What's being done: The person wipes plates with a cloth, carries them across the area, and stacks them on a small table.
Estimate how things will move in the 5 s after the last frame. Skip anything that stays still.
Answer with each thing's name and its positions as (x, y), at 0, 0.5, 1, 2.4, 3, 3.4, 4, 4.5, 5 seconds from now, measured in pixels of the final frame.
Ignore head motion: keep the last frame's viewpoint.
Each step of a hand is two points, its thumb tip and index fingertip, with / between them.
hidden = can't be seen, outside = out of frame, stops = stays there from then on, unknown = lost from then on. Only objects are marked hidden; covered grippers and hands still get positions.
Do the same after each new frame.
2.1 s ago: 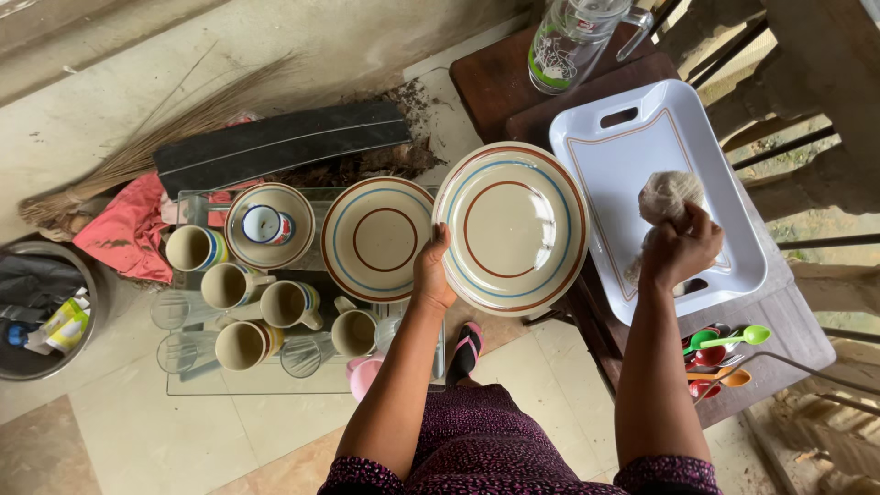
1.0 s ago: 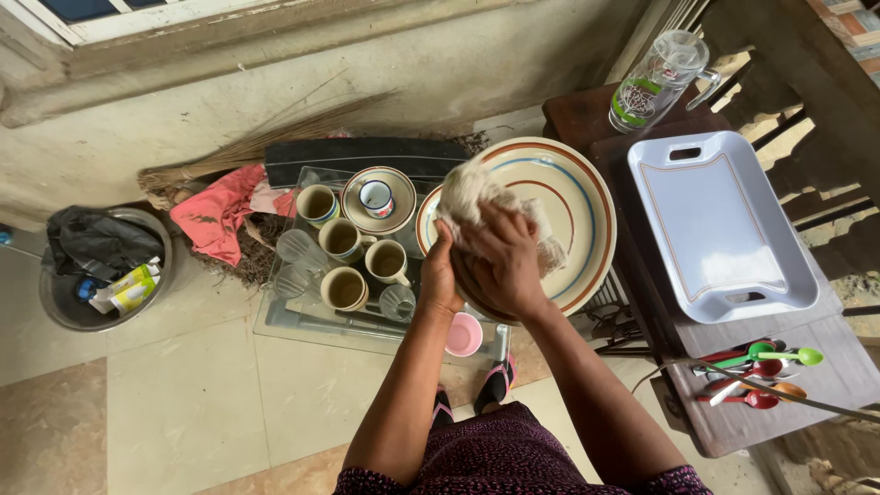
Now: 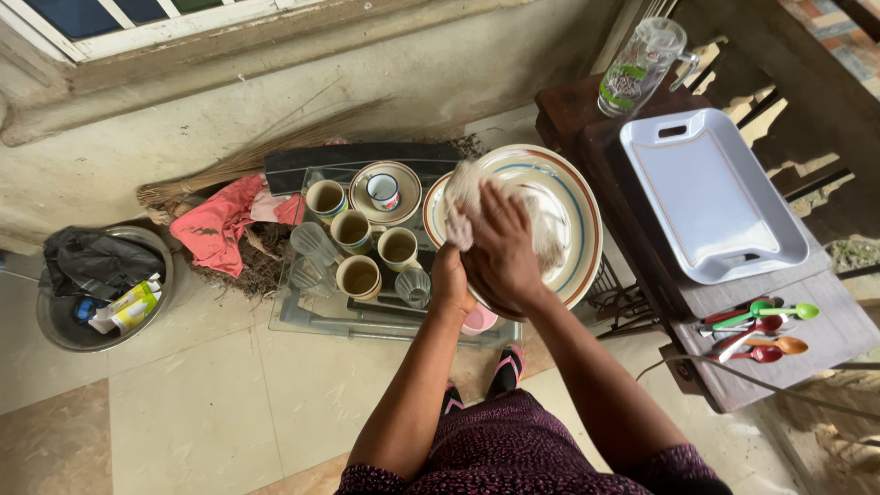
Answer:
cream plate with brown and blue rings: (524, 231) (506, 229) (513, 209) (629, 140) (650, 159) (605, 169) (574, 179) (550, 153) (512, 124)
beige wiping cloth: (492, 216) (555, 195) (495, 236) (722, 139) (739, 127) (697, 109) (542, 149) (592, 114) (608, 118)
left hand: (458, 232)/(476, 219) (438, 234)/(457, 222) (440, 216)/(470, 207) (562, 141)/(566, 143) (602, 155)/(603, 158) (558, 179)/(558, 183) (534, 205)/(538, 187) (516, 185)/(520, 168) (480, 149)/(478, 146)
right hand: (465, 242)/(458, 201) (526, 208)/(539, 172) (474, 263)/(472, 224) (704, 157)/(700, 152) (721, 154)/(726, 135) (687, 135)/(716, 103) (538, 154)/(539, 129) (588, 137)/(616, 96) (611, 139)/(627, 106)

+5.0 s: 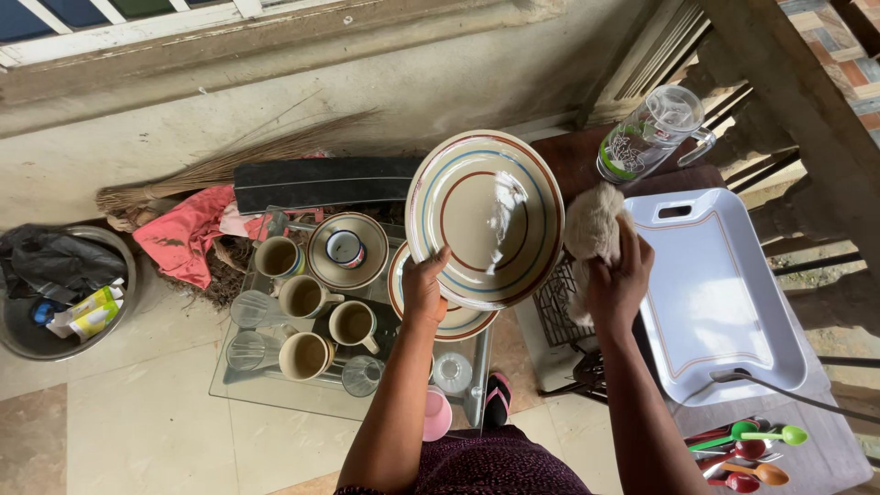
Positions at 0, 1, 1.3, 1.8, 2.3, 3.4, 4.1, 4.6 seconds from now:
cream plate with brown and blue rings: (484, 220) (496, 219) (515, 239) (517, 231) (546, 244) (539, 276) (490, 213) (529, 272)
beige wiping cloth: (594, 231) (526, 272) (604, 202) (627, 246) (664, 260) (566, 210) (531, 329) (535, 212)
left hand: (443, 249)/(444, 238) (413, 247)/(441, 232) (432, 244)/(456, 240) (434, 260)/(452, 242) (476, 216)/(482, 217) (514, 274)/(515, 237) (450, 266)/(459, 232) (467, 271)/(491, 236)
right hand: (594, 256)/(617, 221) (510, 305)/(512, 276) (589, 219)/(618, 187) (588, 256)/(597, 235) (621, 265)/(644, 235) (530, 216)/(537, 159) (511, 352)/(533, 264) (528, 182)/(528, 153)

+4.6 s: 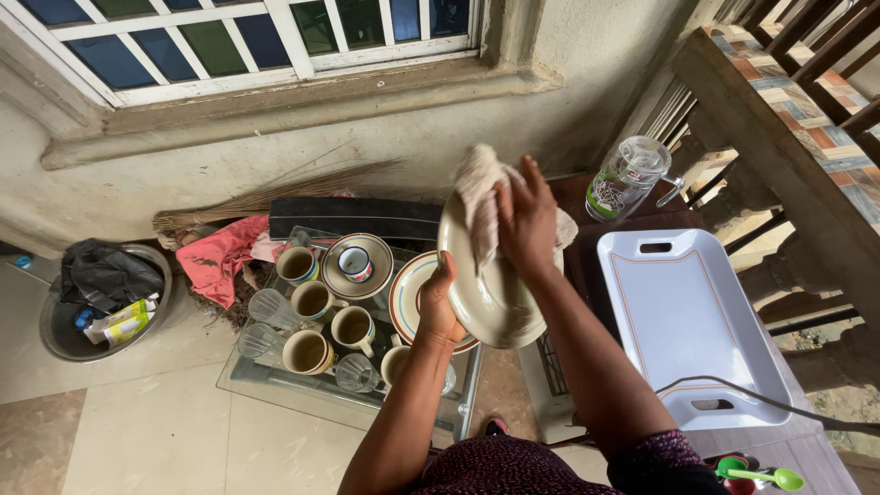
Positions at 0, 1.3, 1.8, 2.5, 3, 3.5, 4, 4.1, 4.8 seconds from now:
cream plate with brown and blue rings: (496, 265) (473, 245) (497, 253) (495, 243) (543, 255) (522, 268) (400, 298) (363, 314) outside
beige wiping cloth: (487, 197) (453, 294) (522, 189) (543, 322) (678, 342) (690, 351) (690, 351) (690, 351) hidden
left hand: (441, 257)/(468, 237) (426, 245)/(450, 242) (427, 264)/(446, 247) (432, 251)/(451, 236) (479, 262)/(493, 248) (446, 281)/(461, 267) (302, 310)/(327, 292) (257, 331)/(287, 312) outside
right hand: (496, 189)/(499, 170) (484, 311)/(468, 275) (497, 209)/(527, 171) (569, 326)/(545, 312) (685, 324)/(703, 303) (605, 262)/(588, 249) (480, 267)/(466, 256) (443, 277)/(429, 267) (145, 407)/(146, 393)

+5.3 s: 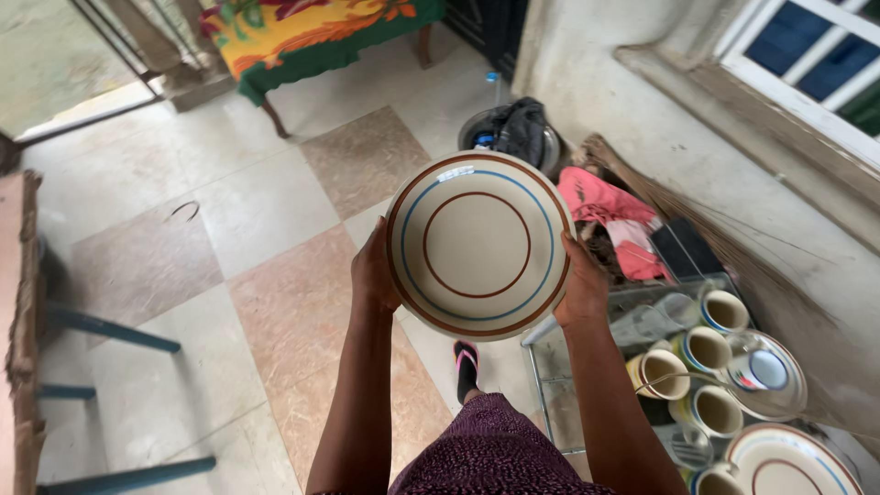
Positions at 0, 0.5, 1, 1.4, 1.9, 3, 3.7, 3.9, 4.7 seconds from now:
cream plate with brown and blue rings: (478, 245) (445, 158) (441, 109) (424, 78) (379, 16) outside outside outside outside
left hand: (377, 222)/(403, 213) (353, 149)/(373, 145) (358, 102)/(376, 98) (348, 70)/(364, 70) outside/(328, 7) outside outside outside outside
right hand: (568, 237)/(556, 225) (521, 135)/(506, 130) (508, 84)/(496, 84) (482, 52)/(474, 54) outside outside outside outside outside

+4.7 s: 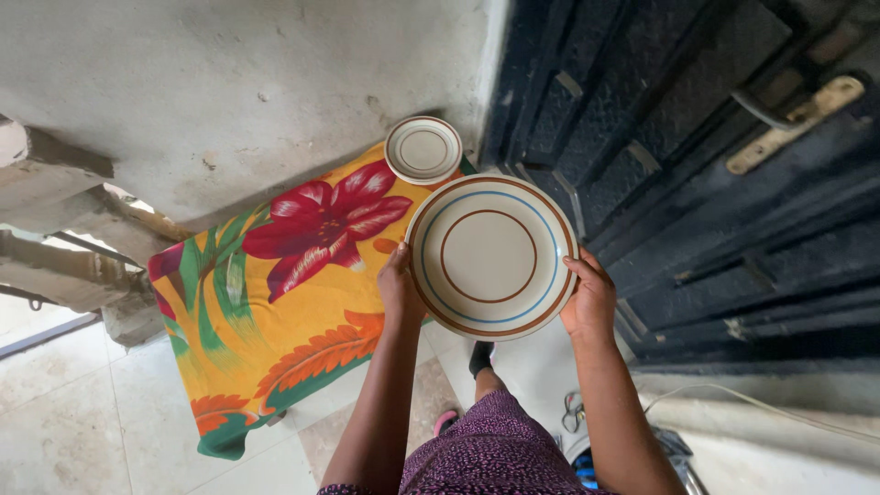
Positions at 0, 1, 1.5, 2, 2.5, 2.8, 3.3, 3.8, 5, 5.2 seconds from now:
cream plate with brown and blue rings: (491, 257) (459, 158) (436, 160) (427, 155) (426, 145) (427, 150) (425, 139) stops
left hand: (398, 247)/(414, 239) (401, 173)/(411, 171) (388, 169)/(395, 179) (387, 171)/(389, 171) (389, 169)/(386, 163) (391, 167)/(386, 160) (420, 146)/(413, 142) (463, 87)/(472, 85) (526, 94)/(560, 94) (557, 128)/(593, 137)
right hand: (571, 259)/(567, 238) (505, 140)/(500, 134) (475, 152)/(482, 150) (460, 148)/(463, 144) (453, 140)/(453, 135) (456, 152)/(464, 151) (462, 133)/(467, 127) (498, 85)/(492, 79) (617, 150)/(598, 118) (647, 212)/(632, 168)

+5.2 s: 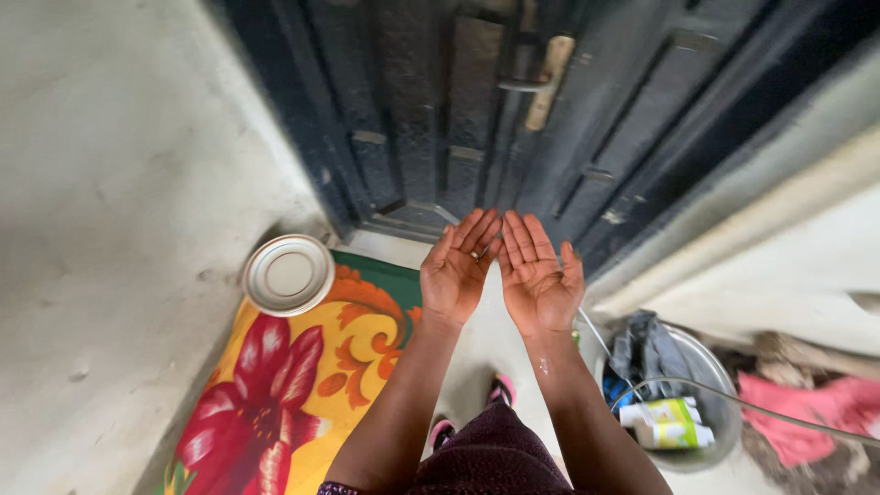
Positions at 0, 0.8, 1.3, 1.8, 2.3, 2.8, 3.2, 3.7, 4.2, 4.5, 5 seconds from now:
left hand: (446, 226)/(477, 212) (866, 382)/outside outside outside outside outside outside outside unknown
right hand: (569, 242)/(527, 215) outside outside outside outside outside outside unknown

